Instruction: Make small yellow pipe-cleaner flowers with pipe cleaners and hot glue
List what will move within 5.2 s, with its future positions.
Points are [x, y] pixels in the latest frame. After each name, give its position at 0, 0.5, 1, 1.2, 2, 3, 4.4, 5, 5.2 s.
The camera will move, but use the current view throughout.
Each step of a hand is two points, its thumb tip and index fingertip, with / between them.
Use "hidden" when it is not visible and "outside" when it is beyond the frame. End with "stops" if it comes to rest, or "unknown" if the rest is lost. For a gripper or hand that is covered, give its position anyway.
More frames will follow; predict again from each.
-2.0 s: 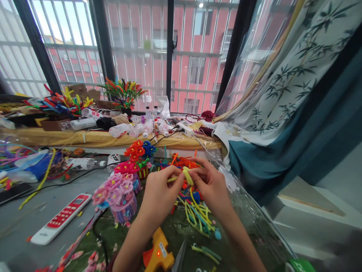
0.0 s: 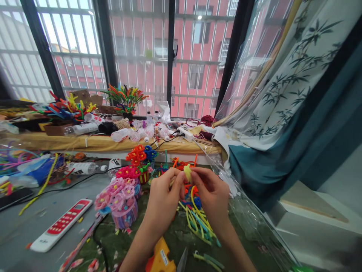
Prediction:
yellow pipe-cleaner flower: [188, 174] [190, 172] [195, 171] [195, 172] [192, 174] [189, 174] [193, 175] [194, 178] [194, 180]
left hand: [185, 174]/[186, 187] [189, 176]/[188, 186] [188, 176]/[193, 172] [190, 178]/[195, 172] [192, 177]/[191, 183] [185, 178]/[188, 176] [190, 185]/[197, 180] [190, 183]/[194, 184] [189, 184]/[194, 185]
right hand: [193, 176]/[190, 173] [191, 173]/[188, 178] [195, 173]/[192, 179] [197, 172]/[194, 182] [189, 175]/[189, 171] [191, 178]/[189, 176] [196, 178]/[192, 183] [199, 180]/[192, 185] [200, 181]/[192, 182]

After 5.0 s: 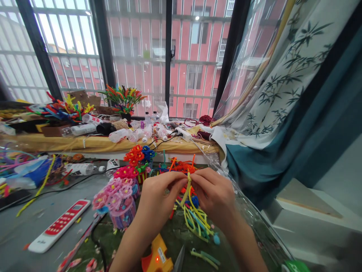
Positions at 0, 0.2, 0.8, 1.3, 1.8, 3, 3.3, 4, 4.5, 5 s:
yellow pipe-cleaner flower: [189, 178] [189, 179] [188, 181] [186, 181] [187, 177] [185, 181] [186, 179] [185, 180] [189, 189] [193, 189]
left hand: [185, 182]/[189, 183] [185, 183]/[189, 184] [185, 183]/[186, 186] [182, 182]/[185, 185] [185, 187]/[189, 171] [183, 187]/[192, 175] [184, 187]/[191, 174] [180, 184]/[186, 183] [188, 190]/[188, 197] [192, 187]/[188, 203]
right hand: [194, 179]/[187, 184] [194, 180]/[187, 181] [191, 182]/[183, 183] [189, 181]/[181, 182] [192, 180]/[186, 182] [190, 179]/[184, 182] [191, 179]/[185, 183] [194, 182]/[183, 182] [202, 189]/[195, 197] [202, 188]/[194, 195]

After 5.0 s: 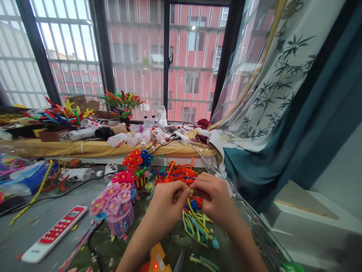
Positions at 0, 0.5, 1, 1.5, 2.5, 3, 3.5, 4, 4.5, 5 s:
yellow pipe-cleaner flower: [191, 192] [191, 189] [191, 188] [190, 188] [188, 184] [190, 186] [190, 188] [192, 186] [194, 190] [194, 185]
left hand: [190, 190]/[186, 206] [193, 189]/[186, 202] [193, 190]/[190, 196] [191, 191]/[191, 200] [177, 188]/[185, 191] [183, 190]/[189, 198] [187, 190]/[191, 199] [183, 195]/[190, 193] [192, 192]/[193, 203] [189, 189]/[191, 196]
right hand: [200, 191]/[192, 198] [200, 186]/[189, 192] [193, 188]/[193, 197] [191, 190]/[195, 202] [192, 176]/[187, 195] [188, 183]/[192, 189] [194, 188]/[192, 194] [189, 190]/[194, 188] [200, 193]/[197, 199] [194, 188]/[195, 184]

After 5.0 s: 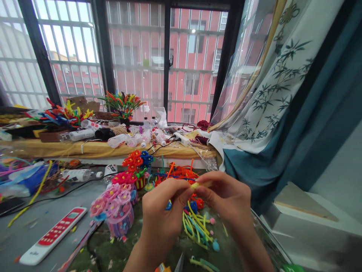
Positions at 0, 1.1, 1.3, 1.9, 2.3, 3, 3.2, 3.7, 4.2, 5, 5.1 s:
yellow pipe-cleaner flower: [195, 186] [188, 187] [187, 190] [195, 176] [191, 171] [180, 173] [180, 173] [177, 177] [182, 177] [187, 178] [187, 177]
left hand: [190, 190]/[192, 196] [190, 183]/[186, 195] [194, 183]/[187, 196] [189, 179]/[190, 189] [193, 185]/[190, 197] [176, 180]/[177, 184] [176, 180]/[177, 182] [175, 177]/[173, 187] [174, 180]/[178, 180] [180, 185]/[184, 186] [180, 186]/[186, 186]
right hand: [195, 189]/[196, 185] [195, 185]/[191, 190] [203, 190]/[189, 193] [189, 183]/[190, 173] [186, 182]/[188, 187] [180, 182]/[178, 189] [180, 183]/[178, 187] [179, 187]/[179, 193] [180, 184]/[182, 189] [185, 183]/[184, 188] [185, 183]/[184, 188]

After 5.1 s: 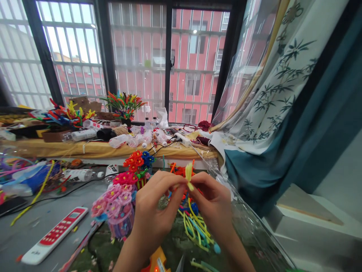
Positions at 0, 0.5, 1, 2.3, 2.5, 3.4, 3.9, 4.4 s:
yellow pipe-cleaner flower: [189, 179] [189, 181] [182, 188] [185, 183] [186, 182] [187, 185] [180, 188] [181, 187]
left hand: [181, 188]/[187, 187] [180, 193]/[191, 194] [181, 185]/[180, 189] [178, 181]/[177, 187] [179, 180]/[178, 184] [184, 188]/[184, 190] [182, 183]/[179, 188] [179, 182]/[182, 186]
right hand: [186, 185]/[185, 190] [185, 189]/[187, 194] [180, 195]/[179, 200] [189, 181]/[192, 183] [191, 180]/[193, 181] [187, 188]/[187, 188] [187, 193]/[185, 191] [181, 193]/[183, 183]

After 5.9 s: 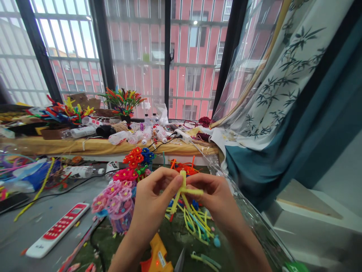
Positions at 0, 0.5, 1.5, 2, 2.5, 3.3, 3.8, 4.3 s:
yellow pipe-cleaner flower: [183, 188] [186, 183] [185, 181] [186, 180] stops
left hand: [184, 178]/[183, 184] [185, 190]/[187, 186] [185, 183]/[183, 188] [183, 183]/[184, 186] [187, 179]/[185, 184] [190, 178]/[184, 181] [188, 180]/[187, 191] [187, 177]/[187, 184]
right hand: [182, 194]/[183, 188] [183, 183]/[185, 187] [181, 196]/[187, 184] [181, 196]/[179, 184] [194, 178]/[193, 183] [191, 179]/[192, 183] [188, 180]/[188, 183] [189, 178]/[190, 179]

